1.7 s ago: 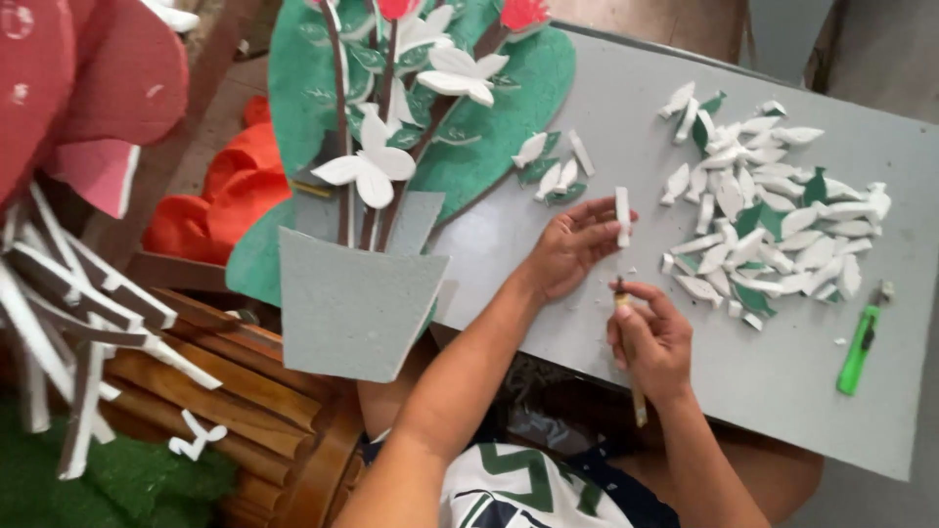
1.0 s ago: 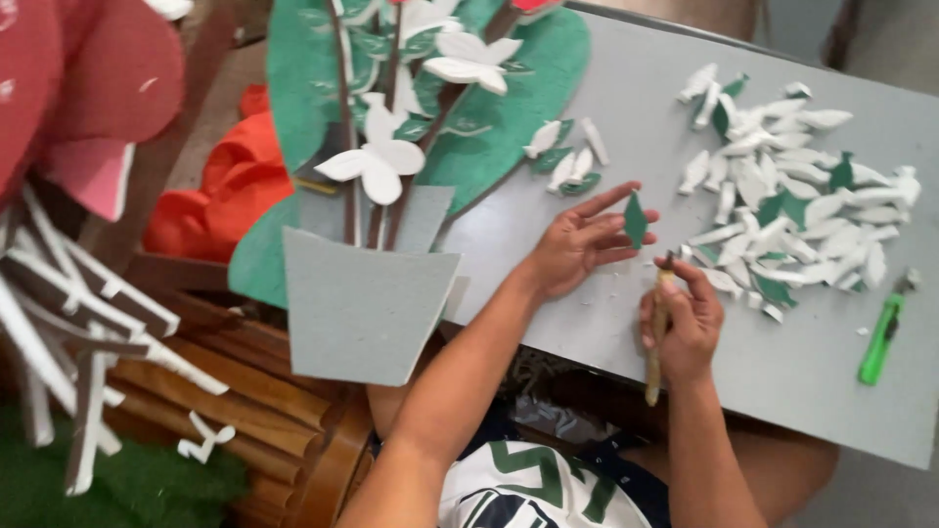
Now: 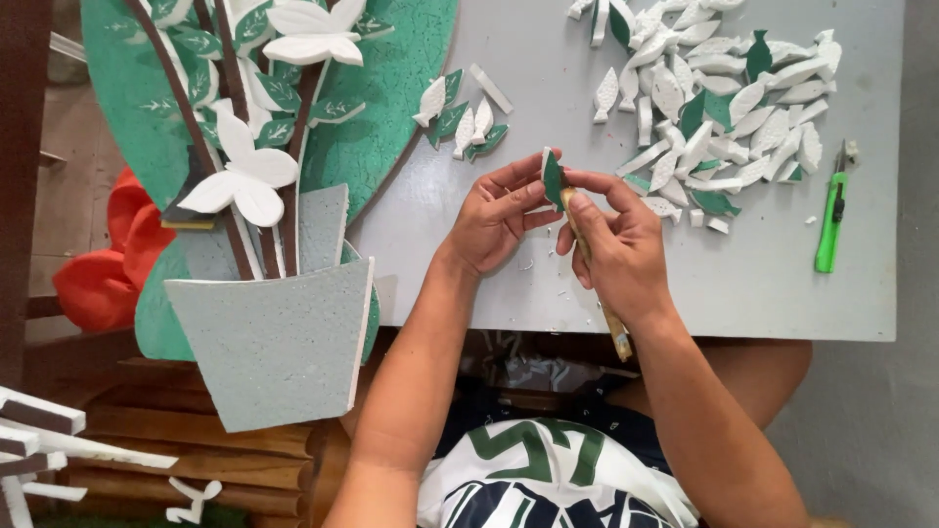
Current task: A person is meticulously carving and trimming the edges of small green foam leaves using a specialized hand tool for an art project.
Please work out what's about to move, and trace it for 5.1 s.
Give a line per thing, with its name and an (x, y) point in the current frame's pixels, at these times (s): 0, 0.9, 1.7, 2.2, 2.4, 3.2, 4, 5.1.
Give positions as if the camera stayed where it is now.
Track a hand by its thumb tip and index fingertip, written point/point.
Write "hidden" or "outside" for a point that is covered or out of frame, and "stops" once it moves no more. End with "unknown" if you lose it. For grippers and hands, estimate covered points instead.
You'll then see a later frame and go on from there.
green and white foam leaf: (552, 177) (557, 187) (555, 188) (555, 190) (553, 188) (556, 191) (555, 190) (556, 201)
tan-handled carving knife: (596, 274) (601, 280) (600, 291) (601, 298) (607, 303) (601, 277) (603, 301) (605, 272)
right hand: (580, 198)/(565, 172) (576, 206)/(563, 182) (574, 219)/(565, 194) (572, 230)/(565, 197) (577, 233)/(568, 197) (577, 205)/(565, 181) (574, 231)/(566, 211) (589, 200)/(572, 189)

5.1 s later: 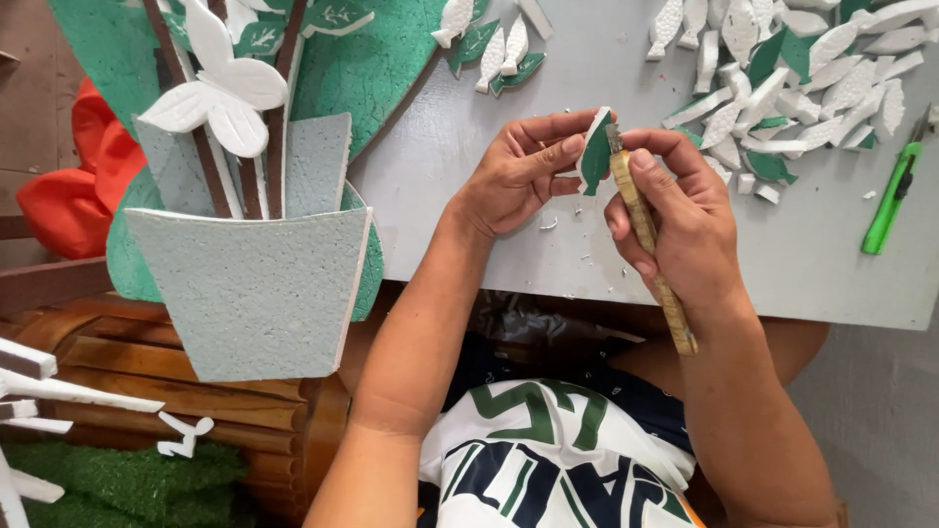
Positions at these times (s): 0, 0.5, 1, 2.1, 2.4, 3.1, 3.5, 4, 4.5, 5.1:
tan-handled carving knife: (650, 242) (644, 246) (645, 258) (655, 276) (656, 263) (650, 269) (643, 251) (634, 252) (641, 274) (655, 260)
right hand: (644, 155)/(624, 139) (635, 159)/(622, 138) (626, 169)/(612, 155) (624, 195)/(608, 144) (632, 179)/(614, 138) (616, 187)/(604, 146) (629, 169)/(614, 139) (617, 165)/(607, 145) (611, 190)/(606, 154) (634, 178)/(615, 149)

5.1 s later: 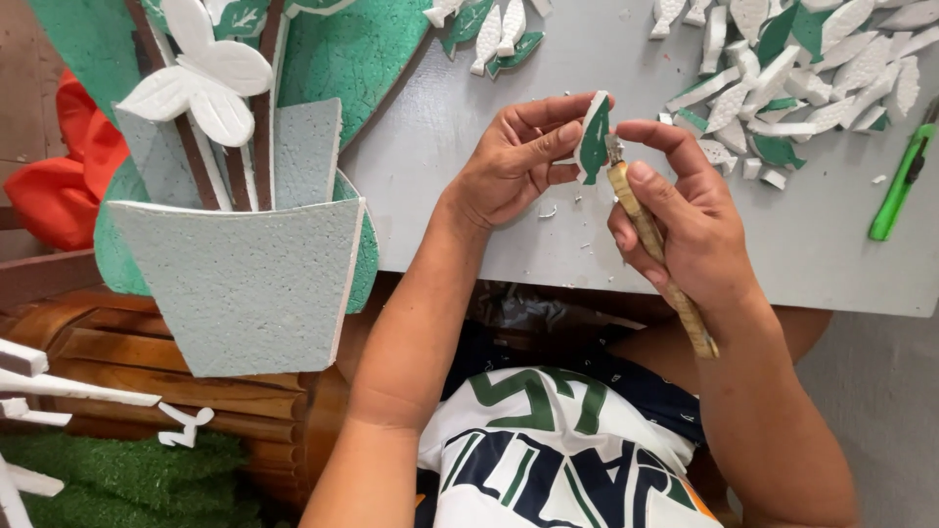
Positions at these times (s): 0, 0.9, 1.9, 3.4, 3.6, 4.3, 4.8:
tan-handled carving knife: (657, 251) (656, 248) (658, 283) (661, 271) (663, 273) (643, 271) (641, 268)
right hand: (637, 166)/(617, 135) (626, 175)/(619, 138) (643, 231)/(615, 173) (627, 184)/(608, 193) (623, 189)/(605, 191) (626, 189)/(609, 182) (624, 183)/(610, 180)

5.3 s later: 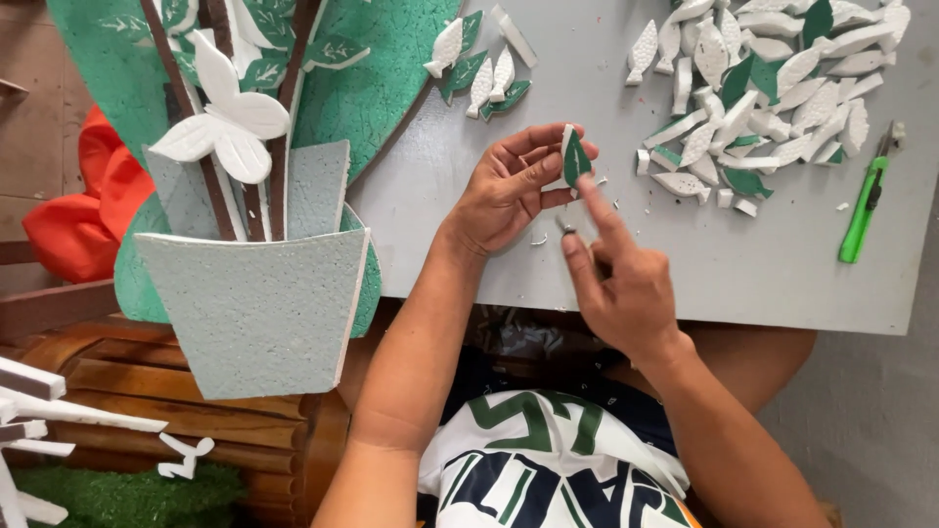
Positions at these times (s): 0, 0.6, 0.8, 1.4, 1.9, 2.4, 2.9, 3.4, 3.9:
green and white foam leaf: (574, 157) (574, 163) (576, 170) (580, 175) (582, 177) stops
tan-handled carving knife: (594, 279) (610, 290) (617, 275) (629, 274) stops
left hand: (558, 160)/(576, 131) (558, 163)/(578, 129) (560, 166)/(582, 136) (563, 170)/(585, 144) (564, 172)/(585, 146) stops
right hand: (574, 240)/(581, 181) (607, 214)/(585, 198) (613, 191)/(591, 185) (604, 191)/(593, 199) (604, 192)/(593, 201) (604, 192)/(593, 204) (602, 204)/(592, 215) (609, 193)/(594, 210) (607, 192)/(595, 208)

